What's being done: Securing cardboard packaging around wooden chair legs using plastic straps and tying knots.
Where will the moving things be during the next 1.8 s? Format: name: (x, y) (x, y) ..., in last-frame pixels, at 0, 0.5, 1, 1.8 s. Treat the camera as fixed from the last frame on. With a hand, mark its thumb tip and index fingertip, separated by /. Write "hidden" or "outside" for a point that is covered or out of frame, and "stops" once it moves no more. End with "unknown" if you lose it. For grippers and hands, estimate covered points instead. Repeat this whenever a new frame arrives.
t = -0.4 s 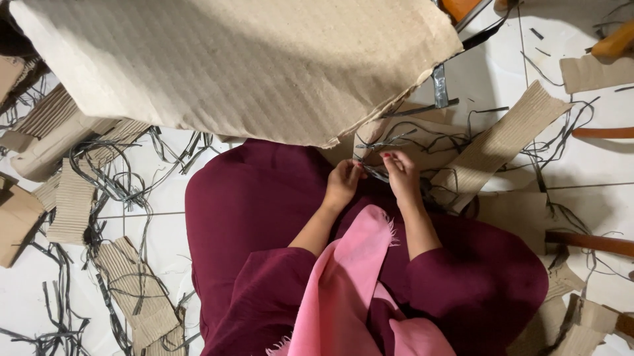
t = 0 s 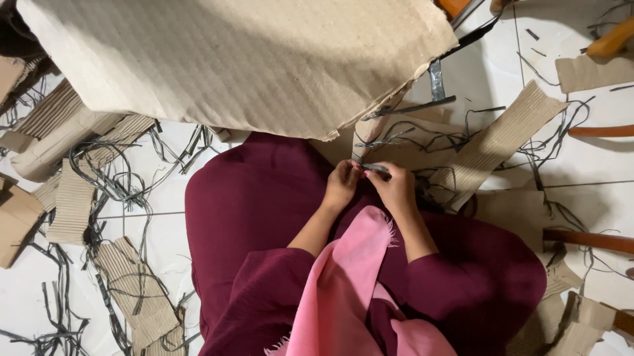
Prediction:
left hand: (357, 169)/(360, 168) (350, 167)/(353, 167) (355, 160)/(352, 158) (337, 146)/(344, 150)
right hand: (365, 173)/(371, 168) (364, 165)/(366, 164) (364, 168)/(364, 165) (376, 165)/(379, 161)

